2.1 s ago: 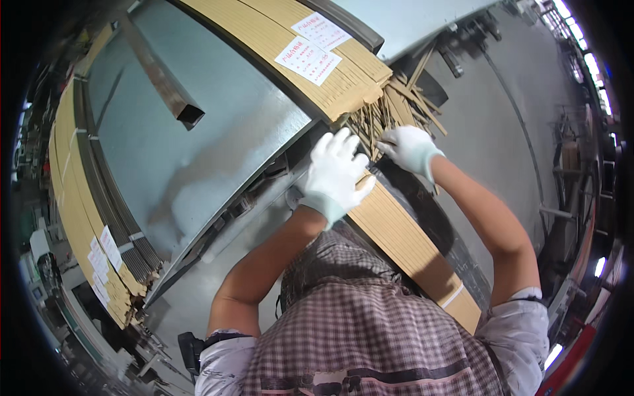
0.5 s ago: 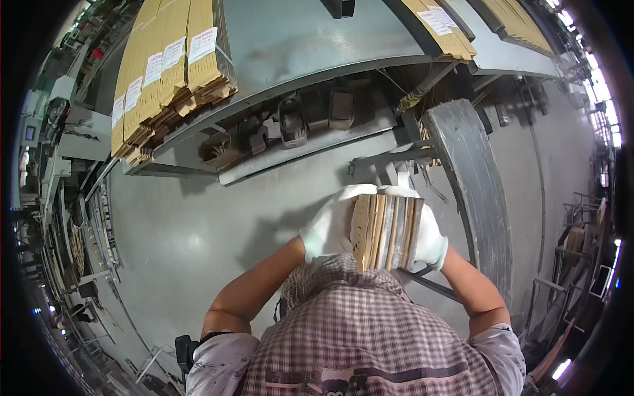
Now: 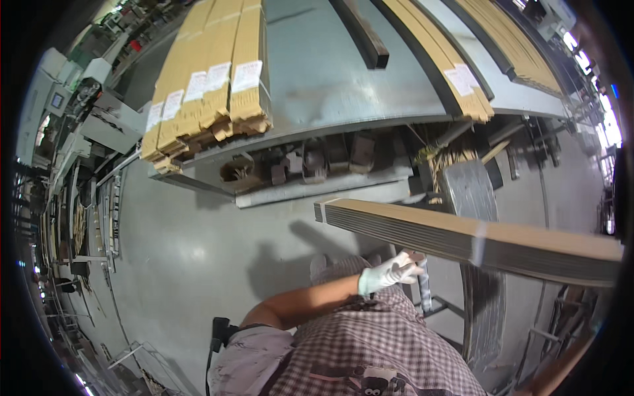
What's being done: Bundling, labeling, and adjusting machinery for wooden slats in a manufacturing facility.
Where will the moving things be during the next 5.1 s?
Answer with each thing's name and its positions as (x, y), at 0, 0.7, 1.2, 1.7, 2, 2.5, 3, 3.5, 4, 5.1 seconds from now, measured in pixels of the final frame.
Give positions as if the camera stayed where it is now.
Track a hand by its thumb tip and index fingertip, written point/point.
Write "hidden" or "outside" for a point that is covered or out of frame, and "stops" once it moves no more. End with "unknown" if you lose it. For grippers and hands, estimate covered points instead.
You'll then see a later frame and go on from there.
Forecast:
taped bundle of wooden slats: (335, 153) (295, 65) (310, 32) stops
taped bundle of wooden slats: (424, 42) (424, 42) (424, 42) (421, 38) (424, 49) (429, 54) (431, 50) (431, 49) (435, 54) (456, 58)
roll of tape: hidden (378, 171) (490, 116) (464, 89) (471, 82) (494, 111) (475, 140) (494, 102) (481, 100) (489, 134)
left hand: (410, 272)/(420, 256) (276, 82)/(282, 88) (389, 100)/(377, 83) (444, 106)/(425, 109) (434, 110)/(418, 115) (436, 115)/(423, 116) (441, 101)/(423, 104) (442, 100)/(423, 102) (443, 108)/(427, 110) (466, 156)/(462, 146)

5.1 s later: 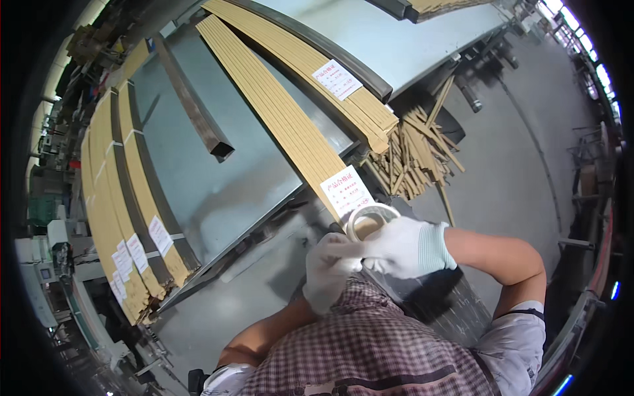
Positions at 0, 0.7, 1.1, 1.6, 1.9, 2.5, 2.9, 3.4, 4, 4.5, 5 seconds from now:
taped bundle of wooden slats: (277, 119) (294, 127) (281, 128) (290, 134) (317, 172) (333, 193) (347, 192) (336, 188) (339, 194) (346, 200) (359, 216)
roll of tape: (373, 226) (346, 229) (361, 206) (395, 218) (412, 225) (369, 222) (382, 189) (376, 190) (365, 193) (383, 199) (399, 205)
left hand: (353, 255)/(347, 239) (353, 226)/(359, 215) (372, 214)/(371, 206) (367, 219)/(348, 186) (352, 250)/(350, 252) (339, 251)/(339, 249) (343, 226)/(352, 206) (346, 235)/(353, 223) (376, 211)/(361, 186) (368, 207)/(357, 171) (347, 239)/(331, 218)
right hand: (368, 259)/(335, 247) (355, 214)/(369, 194) (353, 232)/(351, 179) (373, 189)/(375, 188) (409, 227)/(408, 226) (373, 239)/(339, 231) (372, 205)/(370, 200) (353, 228)/(364, 206) (363, 211)/(362, 184) (376, 178)/(380, 177) (363, 232)/(374, 203)

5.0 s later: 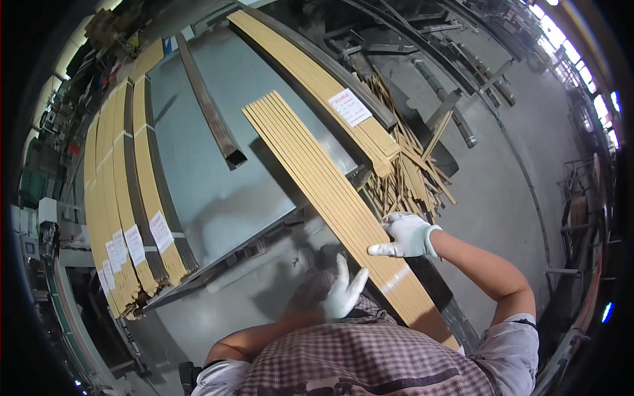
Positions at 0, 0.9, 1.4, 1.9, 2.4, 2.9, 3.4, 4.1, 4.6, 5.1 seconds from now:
taped bundle of wooden slats: (362, 233) (379, 273) (378, 275) (388, 283) (395, 277) (390, 281) (378, 273) (395, 279) (396, 295) outside
roll of tape: (398, 226) (420, 261) (411, 256) (397, 228) (371, 251) (375, 220) (300, 270) (383, 321) (437, 346) hidden
left hand: (348, 254)/(335, 234) (354, 261)/(349, 251) (343, 246)/(343, 245) (348, 240)/(346, 232) (347, 277)/(341, 270) (339, 240)/(346, 238) (328, 268)/(327, 271) (378, 246)/(362, 207) (434, 345)/(445, 327) (334, 371)/(370, 348)
right hand: (365, 248)/(374, 224) (387, 294)/(402, 268) (379, 286)/(391, 263) (360, 258)/(375, 233) (375, 285)/(344, 269) (369, 239)/(365, 227) (351, 254)/(363, 233) (378, 220)/(380, 221) (460, 344)/(453, 325) outside

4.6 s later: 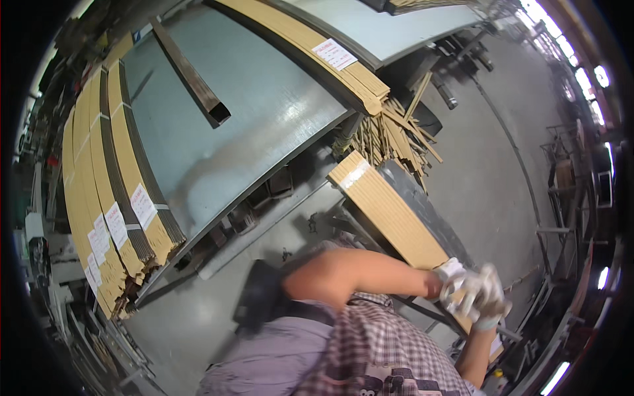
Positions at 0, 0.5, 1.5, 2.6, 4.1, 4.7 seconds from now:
taped bundle of wooden slats: (411, 238) (410, 360) (285, 332) (133, 154) (128, 140) (128, 140)
roll of tape: (458, 294) hidden hidden (239, 161) (207, 154) (207, 154)
white paper label with red print: (334, 54) (334, 54) (334, 54) (334, 54) (337, 30) (252, 122)
left hand: (450, 297)/(457, 278) (354, 333)/(392, 299) (231, 356)/(229, 338) (125, 141)/(122, 133) (274, 117)/(250, 95) (321, 128)/(310, 118)
right hand: (486, 282)/(473, 265) outside/(538, 365) (285, 389)/(250, 359) (201, 173)/(201, 150) (338, 31)/(337, 26) (393, 85)/(400, 93)

